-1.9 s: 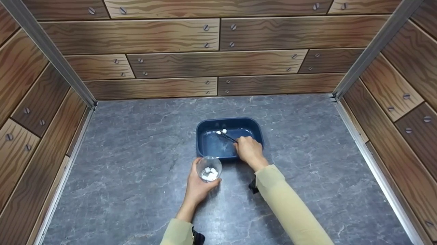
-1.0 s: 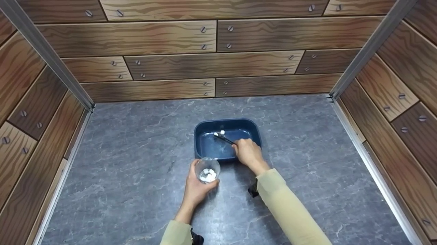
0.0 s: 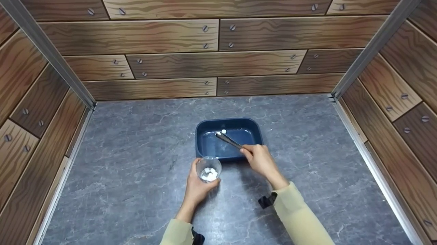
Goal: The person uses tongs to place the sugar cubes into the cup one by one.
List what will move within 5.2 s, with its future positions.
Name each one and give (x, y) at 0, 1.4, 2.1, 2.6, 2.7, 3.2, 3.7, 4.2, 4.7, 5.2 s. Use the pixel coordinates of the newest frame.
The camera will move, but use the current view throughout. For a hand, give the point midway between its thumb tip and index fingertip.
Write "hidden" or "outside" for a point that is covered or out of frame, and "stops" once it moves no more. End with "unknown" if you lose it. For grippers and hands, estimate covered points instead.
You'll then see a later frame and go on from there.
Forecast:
dark metal tongs: (231, 142) (233, 158) (240, 147) (236, 142) (235, 140) (233, 139) stops
right hand: (246, 152) (243, 167) (251, 155) (248, 149) (248, 149) stops

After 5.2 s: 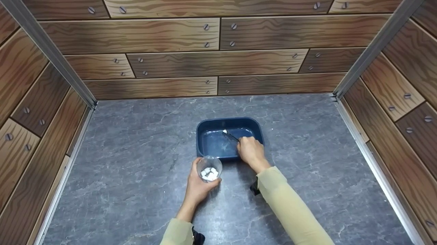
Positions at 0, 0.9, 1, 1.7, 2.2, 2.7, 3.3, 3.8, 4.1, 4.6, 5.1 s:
dark metal tongs: (233, 137) (240, 138) (240, 137) (233, 151) (228, 166) (235, 165) (246, 155) (256, 151) (265, 146) (278, 139) (282, 140)
white sugar cube: (225, 131) (229, 129) (230, 128) (218, 141) (210, 157) (210, 166) stops
right hand: (246, 147) (251, 145) (251, 145) (248, 159) (243, 173) (246, 173) (259, 162) (268, 159) (276, 155) (290, 149) (294, 149)

